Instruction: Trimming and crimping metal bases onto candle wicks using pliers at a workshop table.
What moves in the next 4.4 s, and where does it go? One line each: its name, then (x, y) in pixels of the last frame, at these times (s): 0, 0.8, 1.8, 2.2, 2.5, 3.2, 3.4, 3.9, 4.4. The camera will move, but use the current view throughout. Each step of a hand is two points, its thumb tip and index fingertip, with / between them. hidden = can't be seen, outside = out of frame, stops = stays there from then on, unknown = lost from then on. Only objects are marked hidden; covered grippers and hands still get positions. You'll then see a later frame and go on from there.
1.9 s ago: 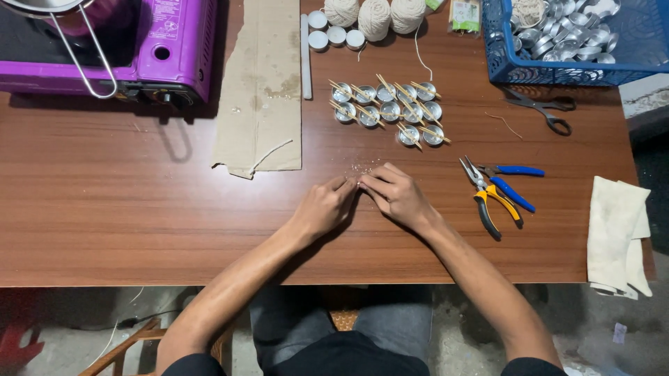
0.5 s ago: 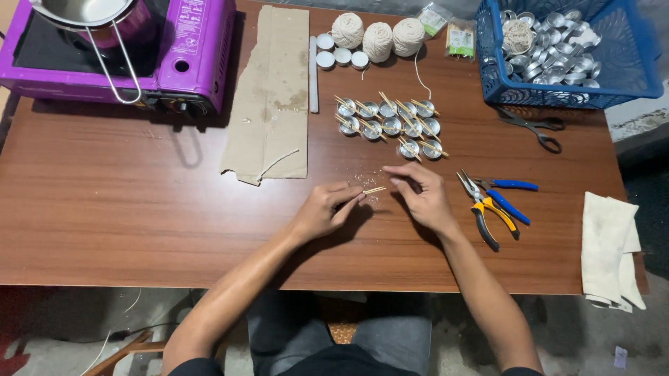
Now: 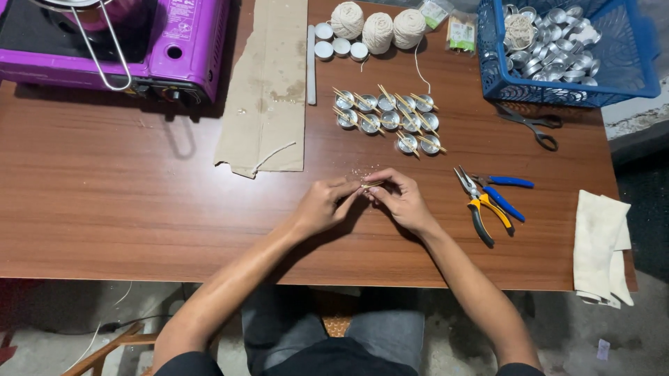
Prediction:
left hand: (360, 194)/(371, 192) (360, 194)/(369, 192) (360, 201)/(369, 200) (359, 202)/(367, 201) (360, 198)/(368, 199) (355, 194)/(360, 191) (351, 195)/(356, 190) stops
right hand: (371, 187)/(366, 176) (367, 193)/(364, 180) (374, 202)/(366, 191) (374, 203)/(368, 196) (375, 201)/(365, 187) (367, 188)/(364, 177) (370, 186)/(374, 169) (371, 188)/(372, 194) (370, 191)/(371, 197)

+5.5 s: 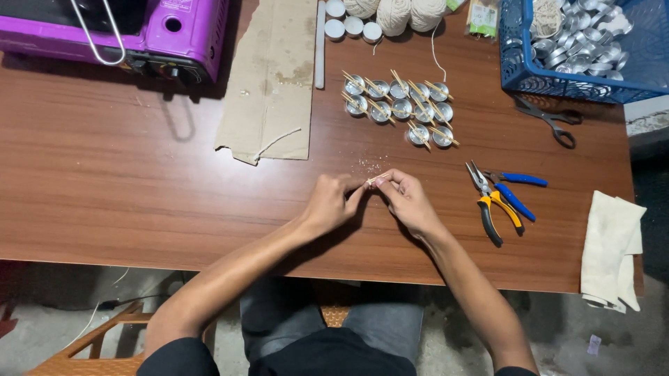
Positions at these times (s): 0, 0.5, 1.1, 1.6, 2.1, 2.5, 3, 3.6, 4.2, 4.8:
blue-handled wire cutters: (510, 188) (510, 188) (510, 188) (509, 188) (522, 182) (457, 178) (422, 182) (412, 184) stops
thin copper wire offcut: hidden hidden hidden hidden (393, 191) (400, 187) (403, 192) (403, 197) stops
right hand: (375, 176)/(372, 181) (379, 182)/(379, 186) (447, 186)/(448, 174) (520, 202)/(529, 184) (517, 195)/(521, 168) (437, 182)/(456, 161) (408, 185)/(429, 184) (404, 182)/(422, 187) (400, 188)/(408, 173) (403, 185)/(409, 174)

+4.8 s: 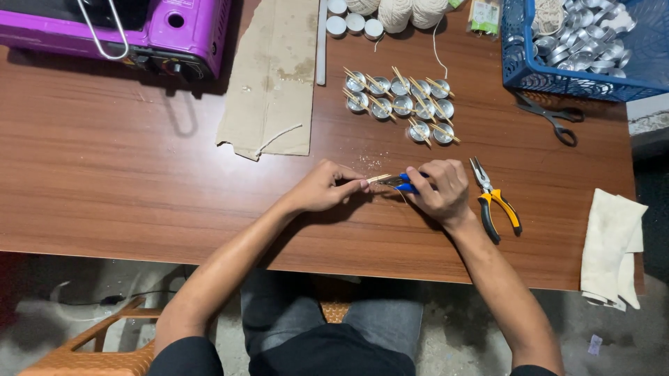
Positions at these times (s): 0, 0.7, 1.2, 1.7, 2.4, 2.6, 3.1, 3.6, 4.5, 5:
blue-handled wire cutters: (407, 183) (405, 183) (405, 182) (437, 170) (518, 147) (517, 145) (512, 156) stops
thin copper wire offcut: (402, 196) (397, 194) (396, 191) (442, 157) (495, 117) (488, 121) (483, 116) stops
right hand: (402, 181)/(408, 170) (401, 188)/(408, 174) (397, 187)/(408, 174) (435, 163)/(442, 166) (508, 152)/(522, 147) (498, 147)/(520, 139) (441, 152)/(442, 142) (382, 186)/(379, 182) (381, 180)/(377, 179) (387, 180)/(384, 173)

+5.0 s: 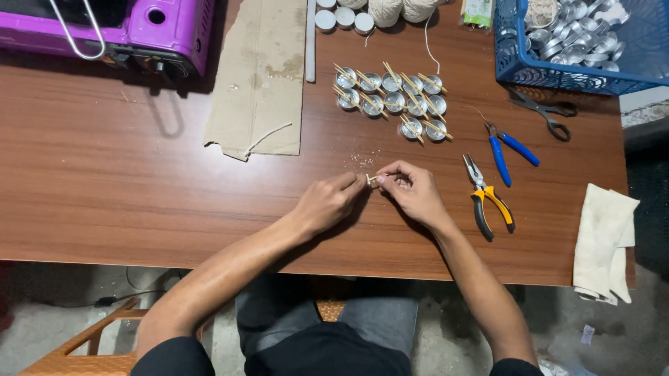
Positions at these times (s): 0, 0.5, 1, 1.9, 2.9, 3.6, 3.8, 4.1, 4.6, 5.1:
wooden stick wick holder with wick: (369, 181) (372, 183) (372, 183) (362, 173) stops
yellow and black needle-nose pliers: (484, 196) (484, 196) (484, 196) (482, 199) (355, 219) (367, 212) (375, 213) (372, 209) (372, 208) (367, 206)
left hand: (354, 193)/(363, 185) (360, 193)/(369, 186) (360, 192)/(374, 185) (356, 179)/(367, 176) (354, 174)/(364, 174) (354, 177)/(364, 175) (358, 179)/(368, 178) (358, 179)/(369, 178) (357, 177)/(367, 173) (356, 176)/(366, 172)
right hand: (380, 179)/(377, 172) (383, 183)/(379, 178) (386, 177)/(380, 164) (480, 198)/(491, 211) (386, 207)/(372, 224) (386, 206)/(387, 222) (383, 224)/(394, 193) (383, 226)/(380, 217) (387, 229)/(374, 215) (385, 227)/(373, 219)

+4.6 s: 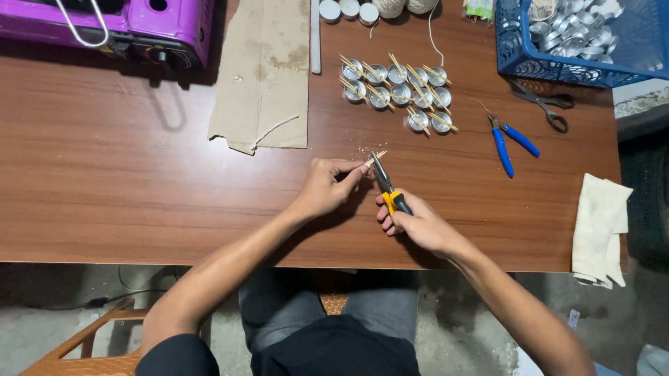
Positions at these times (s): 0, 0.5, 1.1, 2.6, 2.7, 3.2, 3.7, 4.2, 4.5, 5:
yellow and black needle-nose pliers: (392, 197) (391, 194) (389, 196) (442, 177) (442, 171) (426, 174) (421, 175) (416, 174) stops
left hand: (365, 169)/(375, 164) (363, 168)/(373, 163) (364, 168)/(374, 163) (356, 169)/(365, 169) (356, 170)/(364, 170) (365, 175)/(371, 175) stops
right hand: (394, 220)/(379, 206) (391, 218)/(379, 211) (391, 221)/(377, 207) (425, 195)/(419, 164) (438, 185)/(436, 152) (427, 176)/(421, 157) (422, 175)/(418, 158) (420, 171)/(414, 156) (418, 175)/(420, 160) (418, 173)/(417, 161)

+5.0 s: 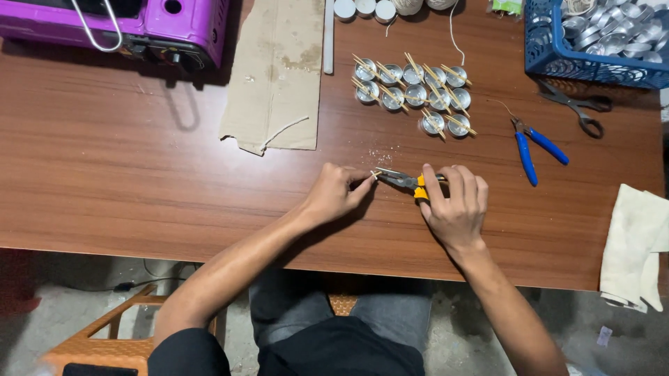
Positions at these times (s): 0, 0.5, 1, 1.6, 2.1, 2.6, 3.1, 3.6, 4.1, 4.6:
left hand: (372, 181)/(377, 181) (372, 181)/(378, 180) (371, 183)/(377, 182) (368, 178)/(373, 184) (367, 181)/(371, 192) (370, 185)/(371, 196) stops

